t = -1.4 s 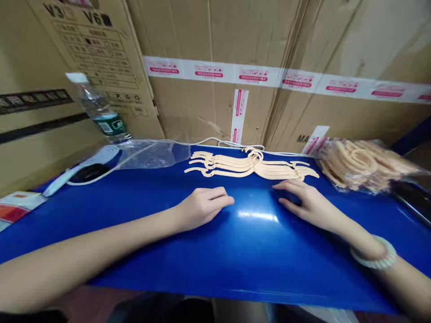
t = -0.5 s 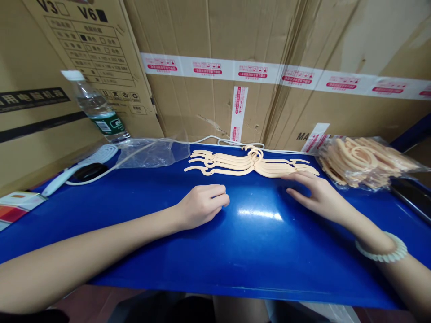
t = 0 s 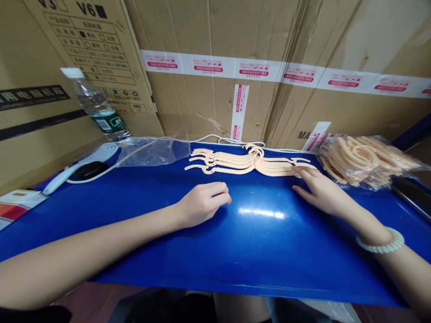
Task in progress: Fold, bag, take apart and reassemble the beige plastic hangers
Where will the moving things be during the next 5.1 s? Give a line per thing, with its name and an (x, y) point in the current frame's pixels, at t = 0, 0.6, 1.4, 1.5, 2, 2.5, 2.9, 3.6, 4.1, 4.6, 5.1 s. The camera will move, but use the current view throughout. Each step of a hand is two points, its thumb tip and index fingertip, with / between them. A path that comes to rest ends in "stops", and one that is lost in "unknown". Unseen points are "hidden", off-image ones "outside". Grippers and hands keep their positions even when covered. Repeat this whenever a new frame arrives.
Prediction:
beige folding plastic hanger: (254, 167) (257, 169) (278, 145) (278, 144) (255, 163) (253, 163) (252, 162) (256, 203) (248, 195) (251, 190) (255, 194)
left hand: (222, 194)/(227, 205) (219, 196)/(221, 207) (227, 183)/(225, 176) (222, 174)/(218, 165) (226, 185)/(233, 174) (225, 181)/(230, 171) (226, 181)/(230, 172) (229, 188)/(229, 172) (234, 187)/(223, 175) (233, 195)/(242, 186) (234, 208)/(249, 188)
right hand: (293, 184)/(289, 169) (291, 185)/(294, 188) (318, 175)/(323, 175) (317, 177)/(322, 176) (296, 187)/(297, 185) (297, 183)/(286, 181) (296, 181)/(287, 176) (290, 182)/(286, 172) (272, 208)/(256, 193) (272, 212)/(256, 188) (272, 217)/(256, 192)

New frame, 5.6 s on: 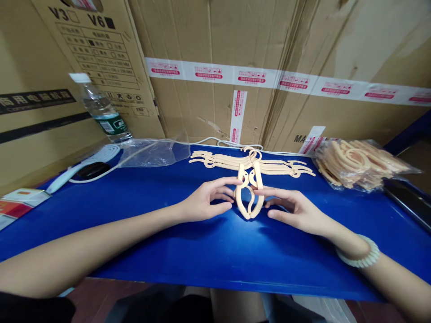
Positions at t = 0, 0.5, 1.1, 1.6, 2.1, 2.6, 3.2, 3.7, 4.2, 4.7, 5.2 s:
beige folding plastic hanger: (249, 193) (247, 199) (247, 201) (245, 199) (245, 195) stops
left hand: (233, 205)/(243, 184) (236, 208)/(246, 187) (234, 207)/(232, 204) (235, 208)/(240, 199) (233, 208)/(242, 194) (218, 194)/(237, 194) (221, 192)/(234, 198) (222, 190)/(236, 191) (221, 190)/(230, 187) (227, 195)/(229, 196) (227, 195)/(226, 202)
right hand: (266, 213)/(253, 192) (261, 215)/(246, 196) (265, 210)/(254, 201) (267, 216)/(253, 209) (267, 213)/(253, 203) (272, 203)/(260, 197) (272, 203)/(261, 197) (273, 202)/(261, 196) (274, 202)/(262, 197) (274, 201)/(263, 196) (278, 189)/(276, 172)

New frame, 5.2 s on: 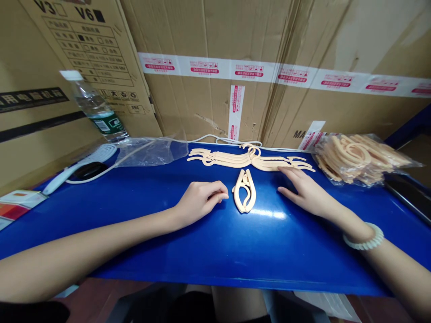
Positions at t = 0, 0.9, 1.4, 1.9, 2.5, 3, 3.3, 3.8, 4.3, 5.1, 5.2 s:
beige folding plastic hanger: (251, 162) (257, 163) (275, 141) (254, 159) (253, 158) (252, 159) (254, 172) (254, 212) (246, 205) (254, 199) (255, 200)
left hand: (226, 193)/(225, 199) (221, 194)/(211, 197) (218, 173)/(216, 161) (223, 182)/(226, 166) (220, 175)/(224, 166) (221, 172)/(224, 164) (221, 176)/(225, 168) (228, 187)/(232, 177) (230, 185)/(234, 176) (237, 216)/(252, 187) (237, 218)/(253, 188)
right hand: (278, 186)/(275, 169) (290, 177)/(291, 179) (305, 172)/(301, 166) (289, 181)/(284, 179) (300, 176)/(287, 170) (289, 175)/(286, 167) (295, 171)/(290, 166) (280, 181)/(289, 173) (265, 208)/(255, 204) (265, 213)/(250, 193) (266, 213)/(250, 192)

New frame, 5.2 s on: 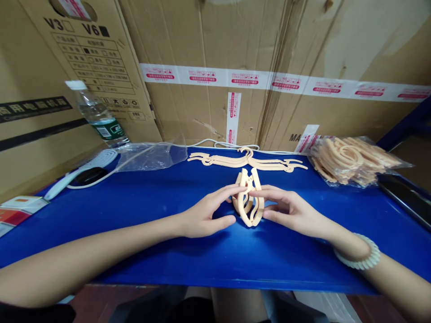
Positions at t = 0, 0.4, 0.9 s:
left hand: (235, 219)/(250, 190) (234, 214)/(246, 183) (233, 218)/(243, 183)

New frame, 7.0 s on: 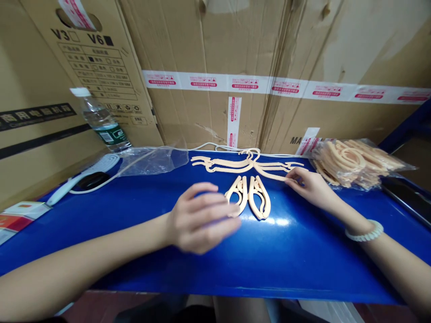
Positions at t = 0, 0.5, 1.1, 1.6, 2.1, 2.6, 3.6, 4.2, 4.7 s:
beige folding plastic hanger: (254, 165) (262, 150) (247, 164) (247, 166) (247, 164) (249, 199) stops
right hand: (286, 180)/(288, 182) (291, 176)/(289, 172) (283, 185)/(277, 183) (296, 184)/(280, 179) (285, 180)/(281, 170) (284, 179)/(278, 176) (261, 212)/(248, 197) (263, 214)/(250, 197) (266, 213)/(250, 197)

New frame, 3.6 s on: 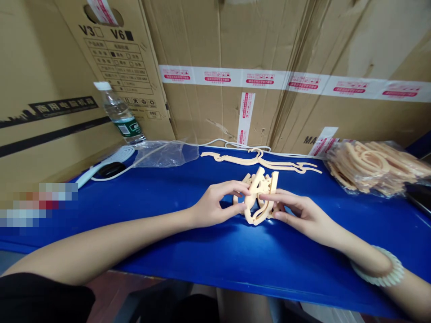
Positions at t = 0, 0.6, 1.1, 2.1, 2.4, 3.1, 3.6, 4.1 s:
beige folding plastic hanger: (242, 194) (242, 194) (242, 194) (242, 194) (242, 194) (245, 189) (238, 186) (237, 184)
beige folding plastic hanger: (267, 196) (267, 196) (267, 196) (267, 196) (267, 196) (265, 196) (258, 188) (257, 187)
beige folding plastic hanger: (260, 198) (260, 197) (260, 197) (261, 199) (272, 201) (290, 202) (280, 194) (278, 193)
left hand: (246, 205)/(251, 196) (244, 201)/(252, 194) (245, 204)/(253, 193) (245, 216)/(261, 183) (244, 214)/(262, 189) (249, 244)/(268, 220) (250, 239)/(262, 209) (248, 228)/(257, 202)
right hand: (272, 212)/(259, 196) (274, 214)/(260, 197) (277, 213)/(261, 196) (279, 217)/(261, 197) (286, 207)/(268, 189) (292, 227)/(277, 189) (281, 214)/(271, 183) (280, 212)/(272, 185)

